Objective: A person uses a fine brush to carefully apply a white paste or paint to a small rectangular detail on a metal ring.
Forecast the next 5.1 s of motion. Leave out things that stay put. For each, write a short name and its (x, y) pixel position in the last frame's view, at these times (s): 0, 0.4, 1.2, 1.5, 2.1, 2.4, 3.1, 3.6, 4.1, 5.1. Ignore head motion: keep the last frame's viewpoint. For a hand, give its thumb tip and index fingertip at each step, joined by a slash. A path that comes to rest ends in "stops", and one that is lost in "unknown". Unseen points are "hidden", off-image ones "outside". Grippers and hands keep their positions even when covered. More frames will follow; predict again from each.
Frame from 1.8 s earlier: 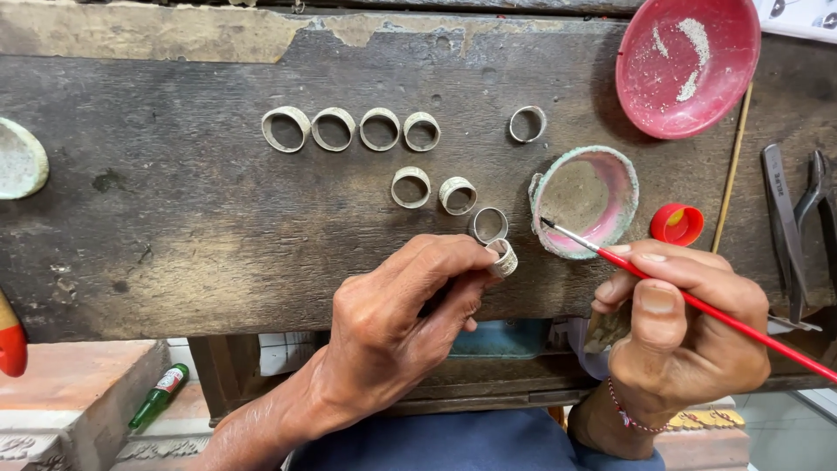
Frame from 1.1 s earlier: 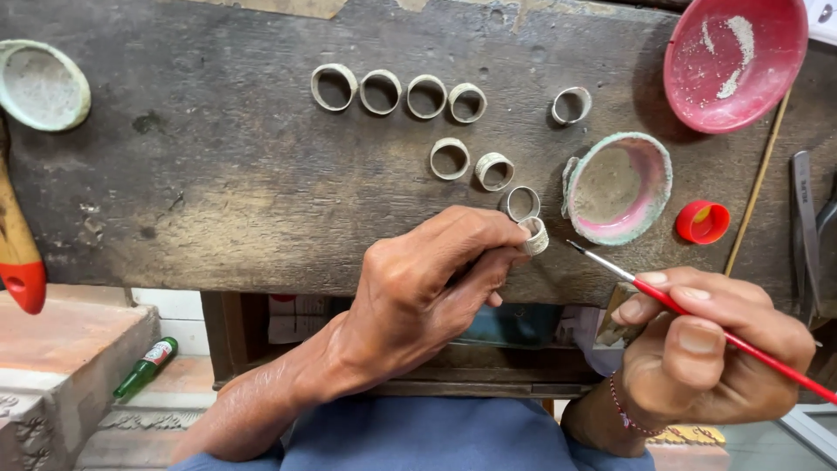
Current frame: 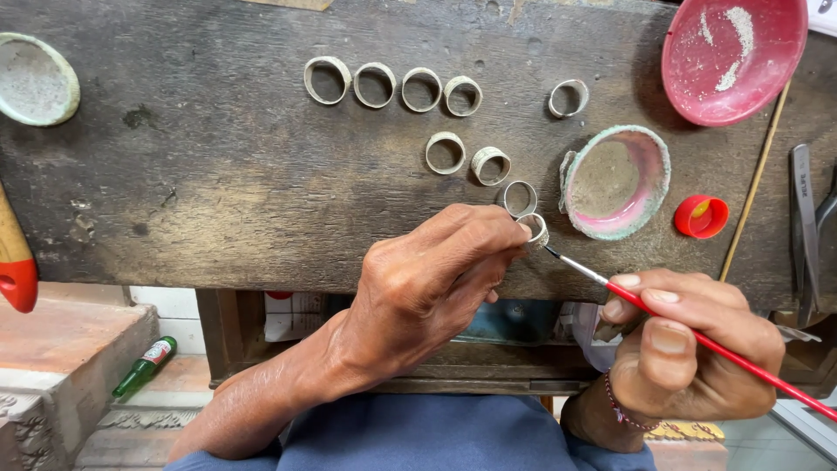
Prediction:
fine red-handled paintbrush: (692, 335) (693, 333) (725, 301) (713, 296) (713, 295) (715, 327) (678, 350) stops
left hand: (498, 247)/(519, 241) (499, 248)/(522, 241) (516, 249)/(519, 224) (518, 246)/(522, 221) (517, 245)/(522, 220) (512, 246)/(519, 226) (508, 246)/(516, 231) (506, 243)/(518, 229) (510, 244)/(520, 231) (513, 246)/(521, 231)
right hand: (668, 308)/(667, 302) (668, 305)/(664, 300) (693, 276)/(695, 268) (688, 270)/(687, 262) (679, 271)/(683, 260) (695, 313)/(696, 298) (645, 322)/(651, 313) (644, 320)/(651, 311) (643, 318)/(647, 309) (649, 323)/(648, 311)

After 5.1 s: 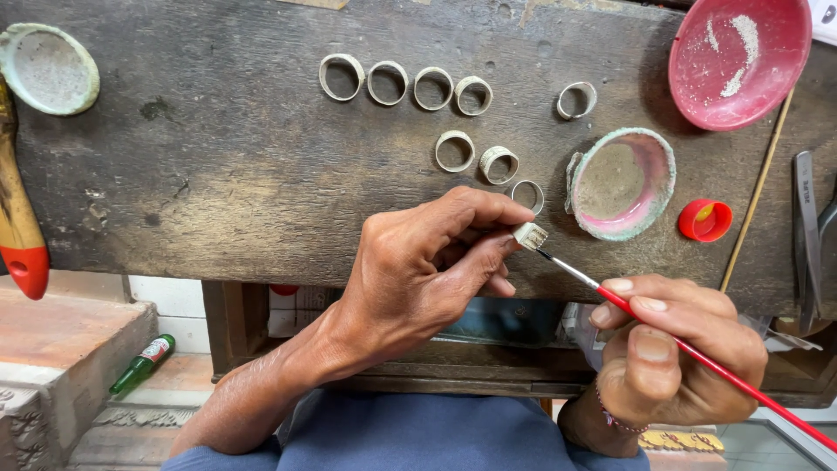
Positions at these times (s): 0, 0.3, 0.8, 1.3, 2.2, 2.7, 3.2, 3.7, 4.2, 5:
whitish metal ring with rectangular patterned face: (530, 235) (530, 236) (530, 237) (546, 248) (541, 233) stops
fine red-handled paintbrush: (680, 344) (678, 343) (683, 346) (742, 311) (725, 305) (696, 359) (691, 352) (689, 350) (687, 350) (718, 303)
left hand: (519, 242)/(527, 227) (519, 243)/(525, 229) (520, 244)/(526, 225) (537, 253)/(541, 233) (532, 238)/(537, 219) (529, 240)/(537, 221) (535, 242)/(536, 224) (529, 239)/(537, 220) stops
right hand: (652, 321)/(650, 310) (648, 320)/(649, 309) (657, 325)/(661, 315) (706, 286)/(713, 275) (687, 284)/(693, 269) (673, 335)/(678, 328) (658, 325)/(666, 314) (662, 325)/(666, 314) (660, 326)/(663, 316) (686, 277)/(688, 264)

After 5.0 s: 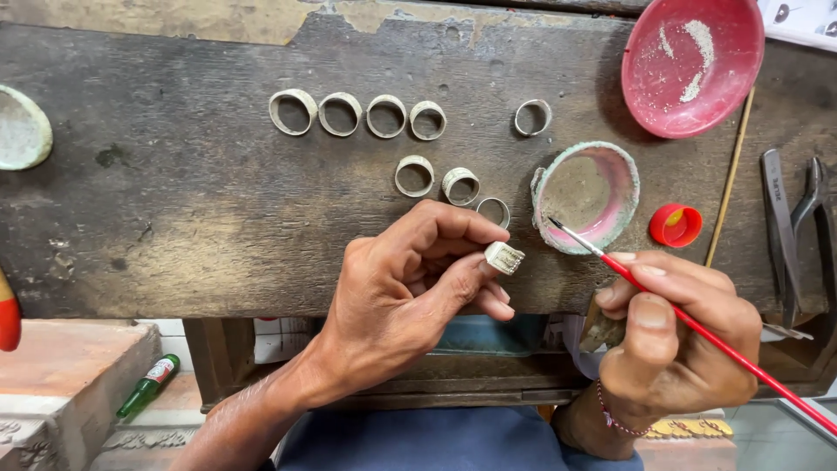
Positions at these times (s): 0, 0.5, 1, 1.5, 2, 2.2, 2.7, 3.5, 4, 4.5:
fine red-handled paintbrush: (684, 318) (676, 307) (691, 340) (662, 374) (655, 370) (653, 367) (652, 367) (681, 358) (689, 301) (674, 295)
right hand: (652, 293)/(654, 279) (650, 284)/(652, 272) (658, 318)/(662, 304) (634, 354)/(643, 341) (631, 350)/(637, 342) (629, 347)/(636, 339) (631, 348)/(637, 339) (663, 341)/(666, 331) (655, 280)/(661, 271) (649, 274)/(650, 264)

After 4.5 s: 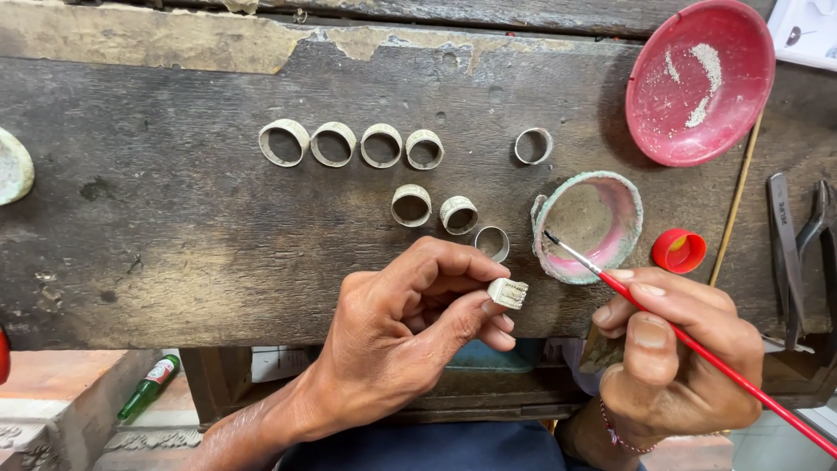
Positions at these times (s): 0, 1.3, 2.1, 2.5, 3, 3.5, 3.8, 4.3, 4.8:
fine red-handled paintbrush: (677, 334) (678, 408) (669, 395) (668, 393) (663, 399) (661, 400) (664, 396) (681, 398) (691, 348)
left hand: (490, 301)/(498, 279) (494, 311)/(489, 296) (496, 312)/(493, 296) (497, 313)/(494, 296) (497, 314)/(493, 298) (495, 313)/(495, 299) (497, 315)/(494, 299) (498, 314)/(495, 298) (495, 305)/(498, 289)
right hand: (651, 311)/(653, 299) (651, 381)/(652, 366) (639, 367)/(639, 357) (637, 368)/(641, 356) (634, 374)/(637, 364) (639, 379)/(642, 369) (640, 374)/(641, 362) (663, 380)/(662, 368) (658, 320)/(659, 308)

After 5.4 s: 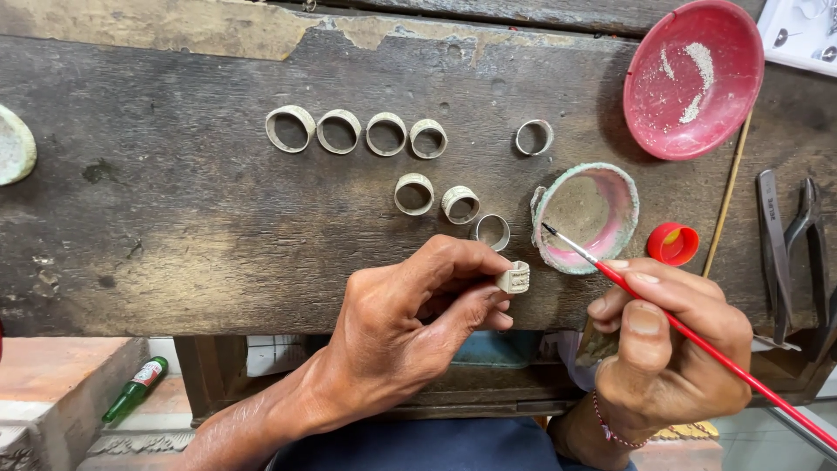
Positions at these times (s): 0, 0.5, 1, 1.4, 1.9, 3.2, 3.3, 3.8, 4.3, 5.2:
whitish metal ring with rectangular patterned face: (514, 277) (513, 280) (509, 282) (509, 284) (510, 282) (509, 284) (509, 284) (505, 286) (490, 285) (497, 285)
fine red-handled paintbrush: (675, 324) (687, 333) (676, 383) (668, 387) (668, 384) (667, 383) (667, 383) (678, 385) (682, 383) (666, 396)
right hand: (645, 298)/(649, 285) (656, 309)/(659, 301) (653, 362)/(658, 353) (636, 363)/(645, 354) (643, 364)/(649, 355) (642, 363)/(645, 351) (642, 364)/(648, 352) (659, 369)/(661, 356) (666, 364)/(667, 348) (641, 379)/(646, 362)

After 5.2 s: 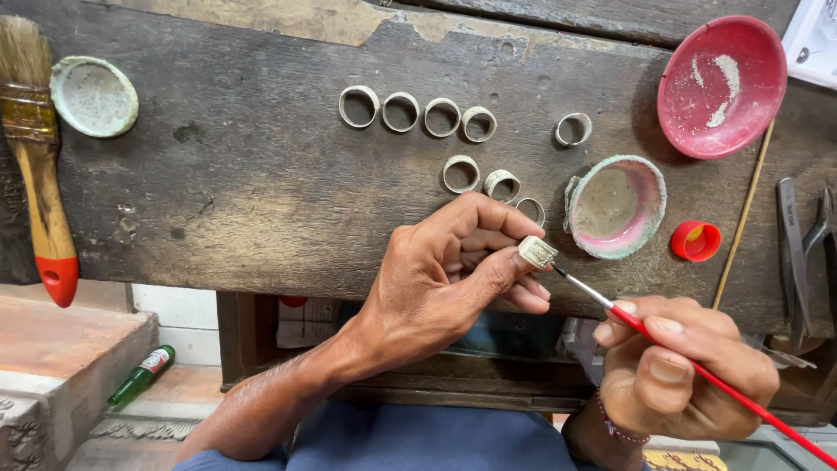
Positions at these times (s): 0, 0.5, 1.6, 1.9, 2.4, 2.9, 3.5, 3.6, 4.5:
fine red-handled paintbrush: (691, 364) (680, 360) (707, 310) (701, 307) (699, 308) (716, 350) (686, 361) stops
right hand: (668, 346)/(671, 335) (653, 342)/(661, 331) (676, 281)/(676, 267) (669, 280)/(669, 266) (670, 282)/(668, 268) (696, 328)/(694, 317) (659, 341)/(666, 328) stops

